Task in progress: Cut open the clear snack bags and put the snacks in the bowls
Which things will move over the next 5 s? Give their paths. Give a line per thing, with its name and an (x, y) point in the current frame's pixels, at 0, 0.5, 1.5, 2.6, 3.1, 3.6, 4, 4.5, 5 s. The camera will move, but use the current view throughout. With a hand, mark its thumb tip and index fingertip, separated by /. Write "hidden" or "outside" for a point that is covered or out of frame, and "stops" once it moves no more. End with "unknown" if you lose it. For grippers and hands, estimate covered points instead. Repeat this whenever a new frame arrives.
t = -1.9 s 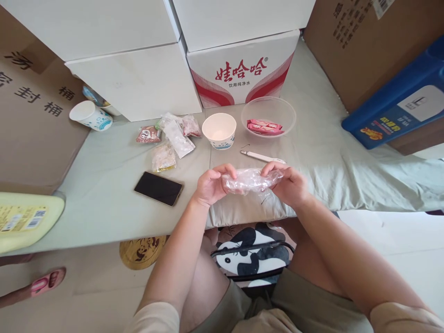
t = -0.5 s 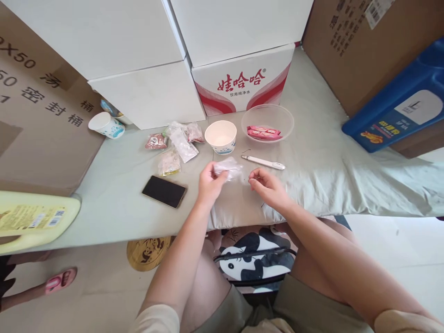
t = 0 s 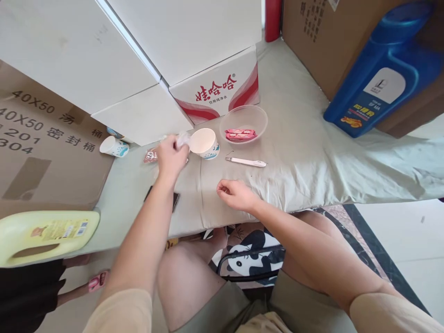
clear plastic bag: (171, 152) (171, 152) (177, 157) (160, 145) (216, 183) (214, 183) (212, 184) (217, 186) (213, 183)
white snack packet: hidden hidden (178, 159) (162, 146) (216, 183) (212, 183) stops
left hand: (183, 148)/(181, 149) (217, 153)/(215, 151) (175, 161)/(171, 153) (162, 151)/(153, 148) (211, 182)/(201, 172) (209, 178)/(205, 170) stops
right hand: (220, 193)/(218, 196) (219, 190)/(216, 191) (217, 196)/(215, 200) (217, 195)/(215, 199) (223, 182)/(222, 175) (218, 184)/(217, 178) (222, 203)/(215, 185) (240, 194)/(221, 185) (221, 196)/(222, 197)

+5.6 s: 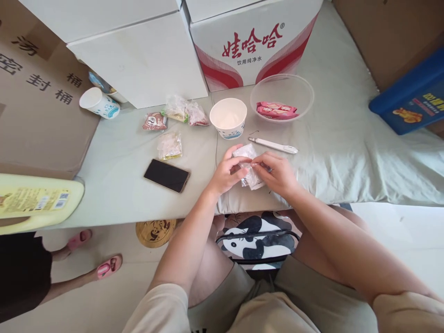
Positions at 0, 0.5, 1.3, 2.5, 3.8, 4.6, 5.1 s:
clear plastic bag: (248, 166) (236, 160) (242, 155) (217, 144) (249, 163) (235, 165) (235, 165)
white snack packet: (250, 167) (237, 161) (246, 161) (218, 145) (249, 165) (243, 167) (240, 170)
white utility knife: (274, 145) (274, 145) (273, 144) (246, 155) (278, 148) stops
left hand: (251, 170)/(252, 163) (236, 159)/(231, 155) (245, 167)/(237, 145) (222, 149)/(212, 147) (235, 166)/(230, 162) (210, 146)/(209, 152) (218, 143)/(217, 151)
right hand: (251, 165)/(250, 169) (253, 167)/(250, 154) (262, 157)/(262, 154) (255, 163)/(252, 172) (273, 161)/(263, 159) (261, 183)/(253, 182) (252, 185)/(243, 185)

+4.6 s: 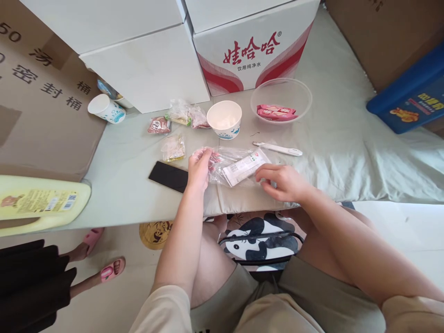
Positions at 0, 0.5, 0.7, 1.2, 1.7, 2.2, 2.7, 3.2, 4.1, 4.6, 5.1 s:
clear plastic bag: (237, 166) (237, 165) (240, 170) (243, 181) (232, 175) (227, 175) (233, 176) (235, 177) (255, 174) (258, 173) (255, 174)
white snack packet: (245, 167) (242, 170) (246, 169) (245, 183) (276, 154) (333, 68) (274, 101) (279, 102) stops
left hand: (212, 147)/(212, 153) (220, 144)/(219, 152) (217, 142)/(215, 151) (225, 146)/(226, 153) (203, 147)/(203, 152) (199, 145)/(199, 150) (206, 145)/(205, 152) (211, 148)/(208, 148) (224, 191)/(229, 187) (216, 166)/(214, 169) (216, 169)/(218, 173)
right hand: (263, 182)/(255, 182) (254, 184)/(245, 184) (252, 198)/(242, 202) (252, 182)/(238, 167) (267, 160)/(268, 148) (309, 90)/(317, 79) (268, 97)/(270, 98) (281, 211)/(264, 196) (305, 181)/(306, 183) (317, 173)/(308, 182) (295, 178)/(298, 165)

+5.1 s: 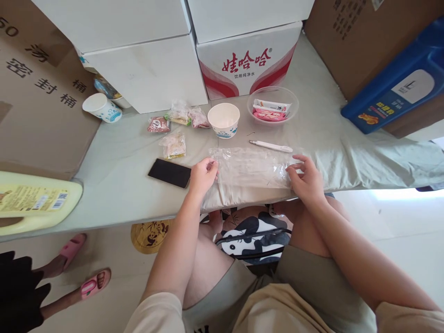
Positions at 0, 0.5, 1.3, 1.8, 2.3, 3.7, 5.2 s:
clear plastic bag: (253, 167) (252, 174) (247, 170) (249, 164) (247, 158) (239, 156) (243, 153)
left hand: (217, 163)/(218, 167) (222, 162)/(223, 156) (225, 142)/(215, 134) (243, 156)/(236, 155) (234, 152)/(231, 150) (231, 152)/(229, 153) (237, 153)/(234, 150)
right hand: (288, 169)/(290, 159) (281, 202)/(271, 183) (250, 154)/(250, 155) (260, 144)/(260, 144) (256, 154)/(252, 144) (247, 155)/(251, 158) (249, 160)/(250, 153)

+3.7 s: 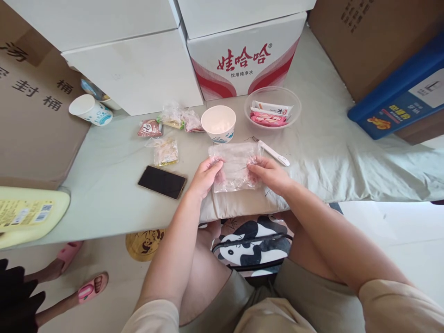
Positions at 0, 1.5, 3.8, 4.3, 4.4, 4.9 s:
clear plastic bag: (165, 151) (165, 151) (170, 157) (242, 141) (248, 155) (238, 163)
yellow snack packet: (166, 154) (166, 154) (170, 159) (239, 142) (245, 153) (238, 161)
right hand: (243, 167)/(248, 169) (245, 171)/(247, 163) (177, 167)/(164, 152) (239, 157)/(237, 139) (248, 167)/(248, 149) (250, 182)/(241, 178)

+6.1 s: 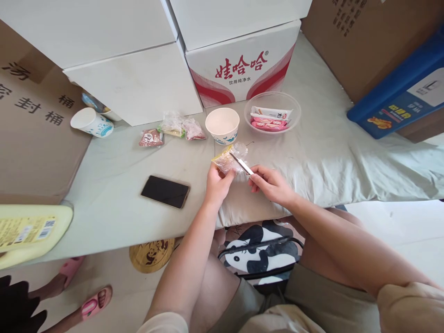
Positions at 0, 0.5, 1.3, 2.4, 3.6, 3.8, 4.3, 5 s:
white utility knife: (246, 167) (242, 173) (272, 162) (277, 164) stops
clear plastic bag: (229, 158) (218, 156) (243, 172) (239, 173) (242, 179) (245, 177) (235, 173) (236, 173)
yellow snack packet: (225, 159) (214, 157) (243, 175) (241, 174) (242, 174) (245, 172) (255, 164) (272, 95)
left hand: (238, 166)/(228, 161) (226, 163)/(215, 157) (231, 167)/(223, 157) (211, 168)/(213, 165) (228, 175)/(224, 178) (237, 181)/(225, 178) (215, 165)/(209, 171) (215, 166)/(213, 171)
right hand: (248, 176)/(247, 178) (246, 181)/(245, 184) (262, 167)/(259, 158) (266, 168)/(263, 170) (261, 185)/(254, 168) (254, 188)/(248, 167) (269, 168)/(261, 161) (282, 96)/(280, 93)

